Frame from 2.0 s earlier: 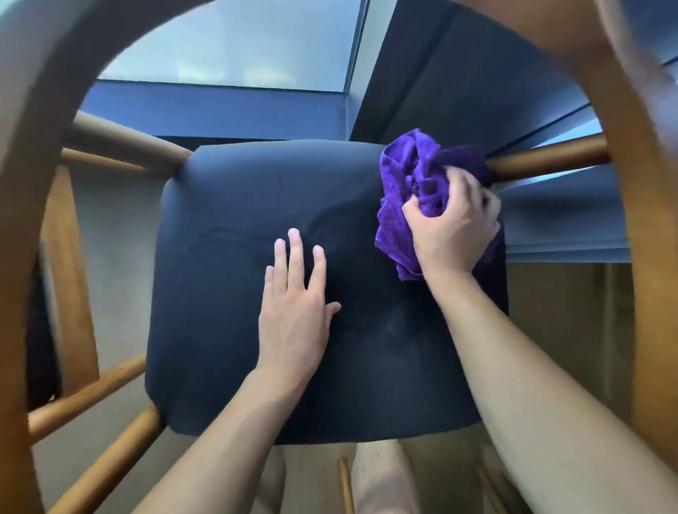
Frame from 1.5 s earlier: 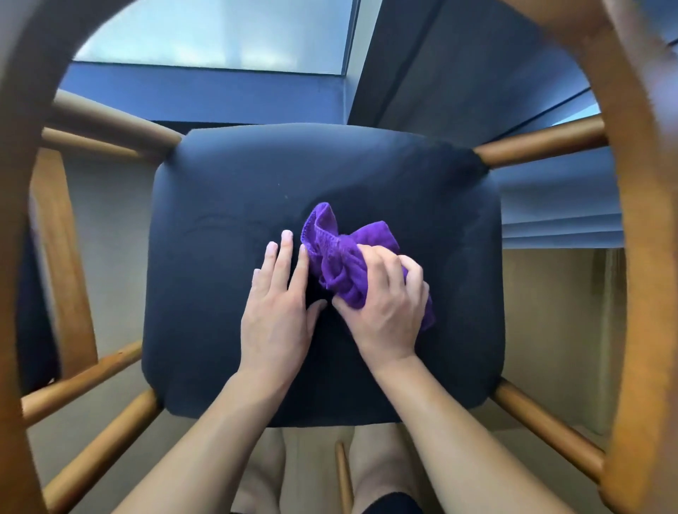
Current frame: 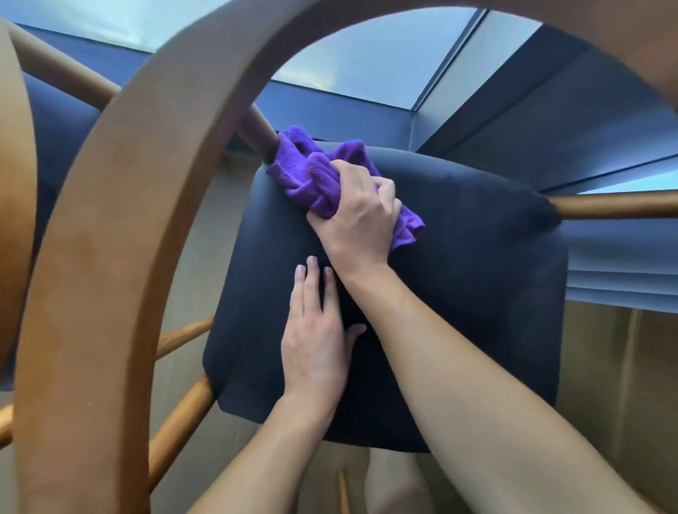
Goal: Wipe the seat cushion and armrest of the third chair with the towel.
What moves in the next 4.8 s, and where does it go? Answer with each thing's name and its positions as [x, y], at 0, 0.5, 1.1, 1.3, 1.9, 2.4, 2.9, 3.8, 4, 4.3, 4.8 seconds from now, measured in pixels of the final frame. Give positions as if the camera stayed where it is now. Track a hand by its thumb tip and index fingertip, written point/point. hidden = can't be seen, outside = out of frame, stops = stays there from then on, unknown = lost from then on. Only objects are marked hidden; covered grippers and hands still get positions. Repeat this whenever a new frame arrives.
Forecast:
purple towel: [331, 184] [513, 182] [367, 197] [384, 217] [410, 286] [408, 293] [460, 386] [522, 242] [517, 281] [489, 350] [474, 364]
left hand: [354, 328]/[323, 274] [360, 330]/[324, 274] [333, 260]/[316, 229] [375, 212]/[334, 190] [367, 260]/[351, 233] [398, 315]/[392, 294] [447, 403]/[453, 385] [536, 249]/[531, 241] [522, 298]/[524, 288] [497, 371]/[496, 363] [476, 385]/[474, 378]
right hand: [309, 207]/[335, 169] [501, 191]/[528, 176] [397, 177]/[379, 176] [407, 228]/[417, 191] [453, 271]/[468, 234] [426, 288]/[431, 276] [489, 395]/[498, 386] [569, 245]/[572, 245] [556, 295]/[556, 294] [521, 370]/[527, 372] [511, 383]/[515, 384]

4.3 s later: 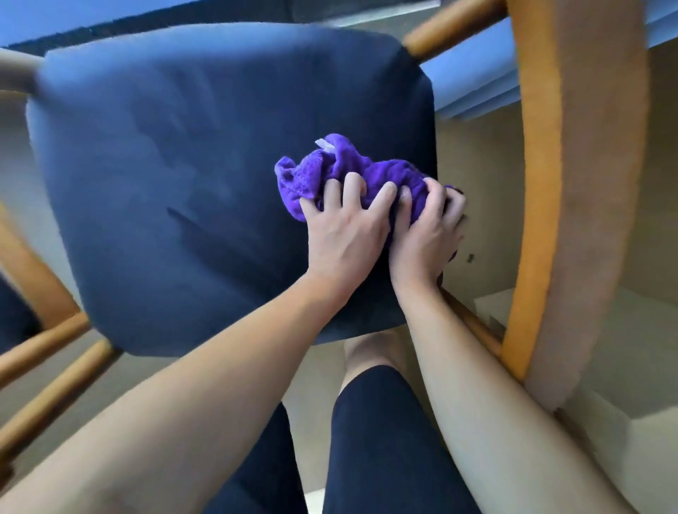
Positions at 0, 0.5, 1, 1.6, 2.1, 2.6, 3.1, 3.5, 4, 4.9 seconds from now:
purple towel: [369, 185] [353, 206] [291, 95] [278, 97] [290, 184] outside [55, 47] [126, 185] [107, 204] [197, 84]
left hand: [374, 202]/[374, 195] [354, 225]/[352, 219] [280, 106]/[269, 104] [268, 133]/[259, 125] [285, 207]/[263, 194] [43, 44]/outside [80, 96]/[63, 78] [145, 226]/[142, 212] [118, 243]/[113, 214] [148, 172]/[99, 137]
right hand: [407, 191]/[423, 192] [393, 208]/[408, 208] [305, 60]/[326, 54] [283, 101]/[296, 72] [308, 181]/[323, 170] outside [70, 55]/[77, 26] [150, 194]/[157, 172] [130, 192]/[109, 166] [153, 33]/outside

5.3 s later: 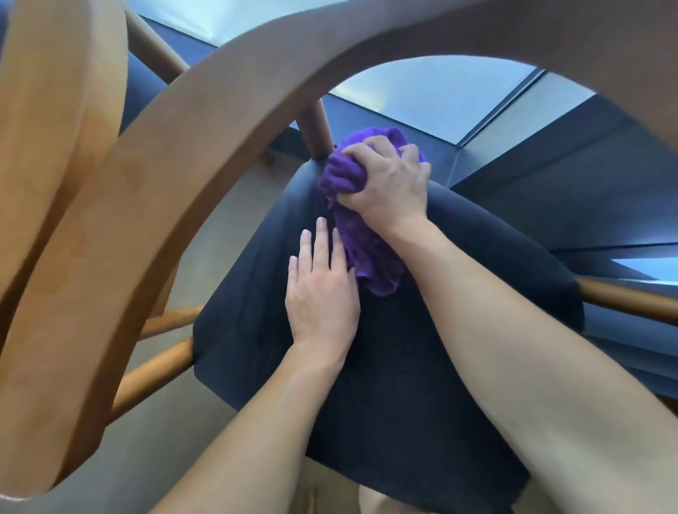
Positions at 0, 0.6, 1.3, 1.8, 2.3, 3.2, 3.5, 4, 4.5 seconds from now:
purple towel: [362, 207] [367, 226] [280, 342] [257, 339] [256, 302] [250, 370] [309, 434] [244, 380] [397, 466]
left hand: [344, 272]/[330, 236] [339, 314]/[319, 271] [311, 431]/[283, 394] [324, 429]/[293, 401] [322, 419]/[285, 388] [287, 364]/[266, 345] [338, 423]/[316, 404] [274, 357]/[260, 345] [434, 466]/[417, 443]
right hand: [335, 185]/[347, 158] [336, 233]/[343, 198] [261, 376]/[254, 350] [241, 374]/[233, 341] [217, 294]/[216, 263] [330, 329]/[305, 282] [316, 334]/[300, 287] [319, 331]/[298, 299] [319, 334]/[300, 304]

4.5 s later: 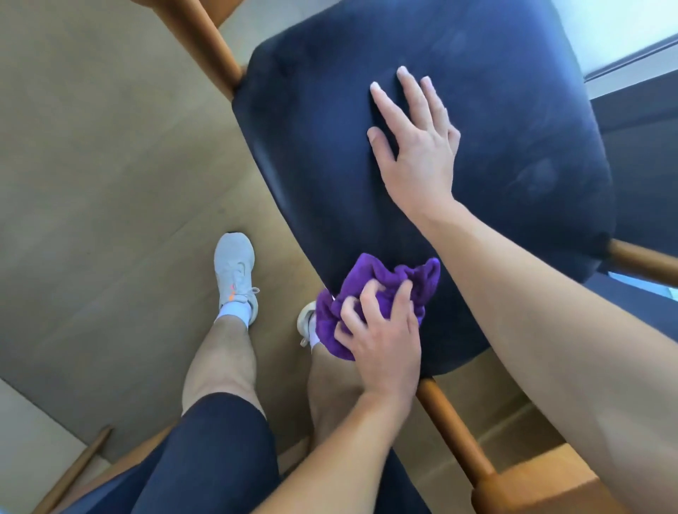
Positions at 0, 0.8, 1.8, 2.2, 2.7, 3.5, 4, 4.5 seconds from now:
purple towel: [369, 295] [409, 184] [408, 130] [405, 85] [452, 2] [384, 64] [438, 78] [493, 136]
left hand: [402, 308]/[398, 285] [436, 140]/[398, 168] [292, 144]/[296, 107] [296, 159]/[298, 112] [303, 157]/[298, 110] [306, 158]/[304, 108] [347, 162]/[351, 101] [349, 156]/[353, 102]
right hand: [380, 128]/[379, 86] [435, 154]/[421, 152] [327, 117]/[393, 68] [360, 35]/outside outside [327, 68]/[363, 15] [393, 70]/[425, 42] [463, 126]/[494, 110]

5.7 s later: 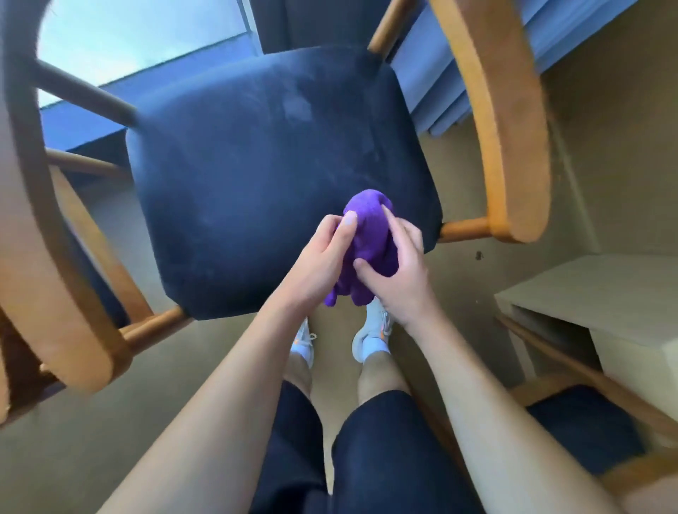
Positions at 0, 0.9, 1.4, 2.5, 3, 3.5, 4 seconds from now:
purple towel: [367, 244] [402, 289] [489, 311] [531, 148] [504, 139] [501, 84] [506, 145]
right hand: [357, 261]/[379, 211] [517, 291]/[632, 210] [591, 327]/[637, 267] [495, 147]/[568, 118] [482, 153]/[555, 112] [474, 100]/[538, 52] [483, 172]/[551, 116]

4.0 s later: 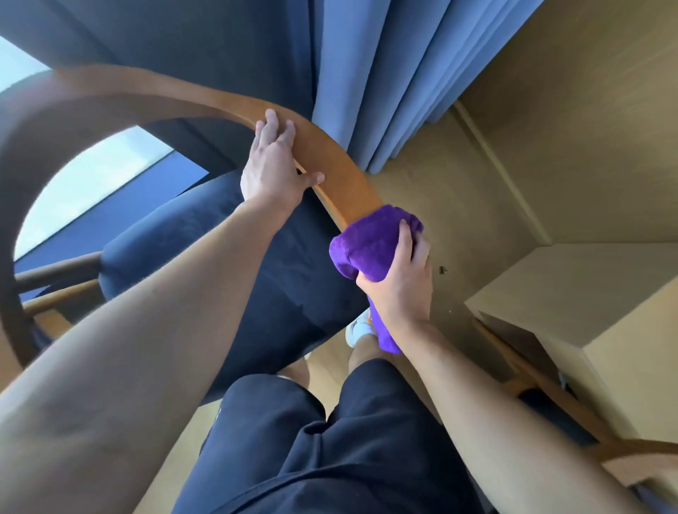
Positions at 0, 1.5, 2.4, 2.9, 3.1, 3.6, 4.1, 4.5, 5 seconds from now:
purple towel: [375, 252] [329, 188] [183, 95] [205, 114] [149, 103] [186, 109] [130, 97] [184, 104] [161, 96]
left hand: [317, 174]/[283, 115] [267, 134]/[266, 110] [189, 98]/[184, 47] [264, 135]/[264, 84] [209, 124]/[198, 81] [269, 98]/[253, 99] [191, 93]/[180, 80] [246, 87]/[238, 101] [214, 94]/[207, 91]
right hand: [364, 275]/[403, 224] [316, 200]/[345, 139] [211, 137]/[221, 55] [263, 148]/[300, 108] [269, 141]/[297, 104] [276, 140]/[295, 103] [272, 141]/[298, 112] stops

